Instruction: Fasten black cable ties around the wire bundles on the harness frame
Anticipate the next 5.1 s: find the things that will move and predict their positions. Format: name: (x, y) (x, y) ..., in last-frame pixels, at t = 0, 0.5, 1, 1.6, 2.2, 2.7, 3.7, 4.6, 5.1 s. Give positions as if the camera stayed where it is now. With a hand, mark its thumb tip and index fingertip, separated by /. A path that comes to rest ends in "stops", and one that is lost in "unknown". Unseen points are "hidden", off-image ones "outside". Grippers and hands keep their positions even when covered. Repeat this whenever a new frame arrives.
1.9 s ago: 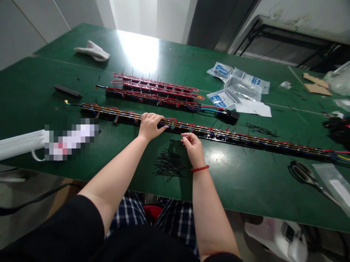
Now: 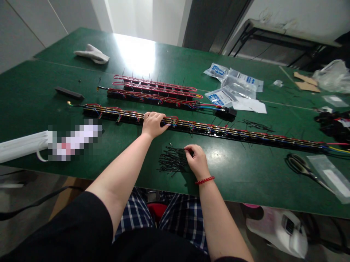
black cable tie: hidden hidden hidden hidden hidden (167, 144) (177, 126) (173, 121) (178, 122)
left hand: (169, 124)/(166, 119) (169, 124)/(166, 119) (169, 124)/(166, 119) (169, 124)/(166, 119) (169, 124)/(166, 119) (169, 124)/(167, 119) (169, 124)/(167, 119) (170, 120)/(171, 119) (177, 123)/(177, 121)
right hand: (186, 150)/(184, 150) (187, 149)/(186, 150) (185, 149)/(186, 151) (183, 150)/(182, 152) (172, 143)/(173, 143) (167, 142)/(167, 144) (179, 122)/(178, 126) (176, 124)/(174, 122) (185, 119)/(174, 116)

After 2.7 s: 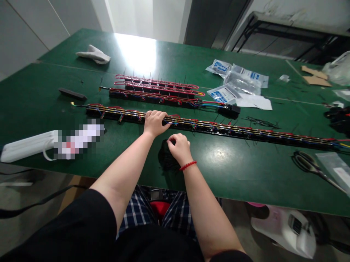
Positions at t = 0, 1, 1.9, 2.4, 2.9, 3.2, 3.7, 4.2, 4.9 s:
black cable tie: (169, 142) (179, 124) (175, 119) (180, 120) (180, 120) (171, 116) (177, 123) stops
left hand: (170, 122)/(168, 117) (171, 123)/(168, 117) (172, 118)/(173, 117) (179, 121)/(178, 119) (178, 119)/(178, 119) (162, 113)/(162, 112) (177, 123)/(178, 122) stops
right hand: (169, 140)/(169, 143) (180, 120)/(180, 124) (178, 123)/(175, 120) (187, 117)/(176, 114) (184, 116)/(176, 118) (177, 121)/(176, 119) (178, 122)/(177, 122) (179, 121)/(179, 123) (179, 123)/(179, 124)

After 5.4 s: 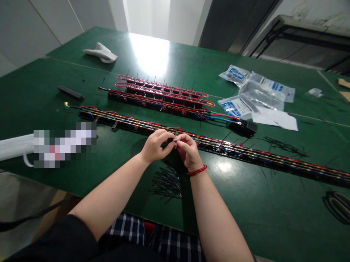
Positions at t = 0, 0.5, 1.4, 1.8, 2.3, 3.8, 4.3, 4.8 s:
black cable tie: (174, 140) (174, 139) (175, 137) (183, 134) (185, 135) (177, 137) stops
left hand: (174, 141)/(175, 140) (173, 139)/(174, 140) (167, 136)/(170, 135) (168, 128)/(170, 126) (173, 126)/(177, 127) (173, 125)/(178, 127) (173, 124)/(177, 125) (174, 125)/(178, 124)
right hand: (176, 142)/(177, 140) (175, 142)/(177, 138) (180, 139)/(183, 139) (200, 134)/(202, 137) (197, 137)/(200, 138) (176, 140)/(177, 143) (177, 138)/(179, 141) (177, 138)/(179, 141)

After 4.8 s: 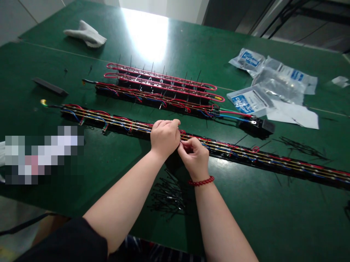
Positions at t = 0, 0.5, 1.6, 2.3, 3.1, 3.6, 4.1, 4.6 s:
black cable tie: (180, 140) (180, 138) (186, 135) (187, 135) stops
left hand: (175, 127)/(180, 125) (175, 127)/(183, 124) (183, 131)/(187, 132) (185, 132)/(188, 134) (184, 132)/(188, 133) (184, 132)/(188, 133) (184, 133)/(189, 134) (186, 135)/(191, 135)
right hand: (179, 143)/(181, 147) (179, 143)/(180, 144) (187, 137)/(187, 137) stops

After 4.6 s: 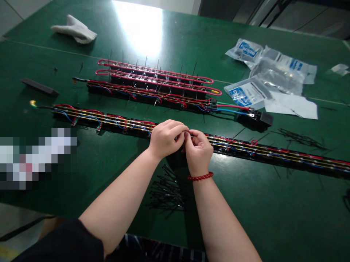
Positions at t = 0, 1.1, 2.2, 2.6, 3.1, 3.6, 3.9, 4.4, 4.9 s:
left hand: (182, 131)/(187, 131) (183, 130)/(186, 131) (181, 131)/(184, 131) (181, 131)/(182, 131) (180, 130)/(182, 130) (178, 130)/(179, 131) (180, 128)/(180, 129) (179, 122)/(181, 125) (178, 122)/(180, 124)

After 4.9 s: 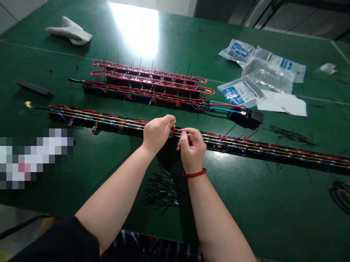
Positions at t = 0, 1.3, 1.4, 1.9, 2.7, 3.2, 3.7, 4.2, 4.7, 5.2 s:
left hand: (172, 120)/(174, 122) (172, 123)/(173, 122) (172, 123)/(173, 124) (171, 125)/(174, 125) (169, 126)/(175, 127) (150, 143)/(155, 139) (154, 159)/(158, 148) (154, 154)/(157, 145) (151, 154)/(156, 145) (154, 168)/(160, 162)
right hand: (183, 132)/(180, 131) (186, 132)/(183, 131) (186, 132)/(183, 131) (186, 132)/(183, 131) (186, 131)/(182, 131) (182, 133)/(179, 135) (179, 132)/(177, 134) (174, 139)/(173, 141) (178, 158)/(176, 153) (178, 158)/(177, 155)

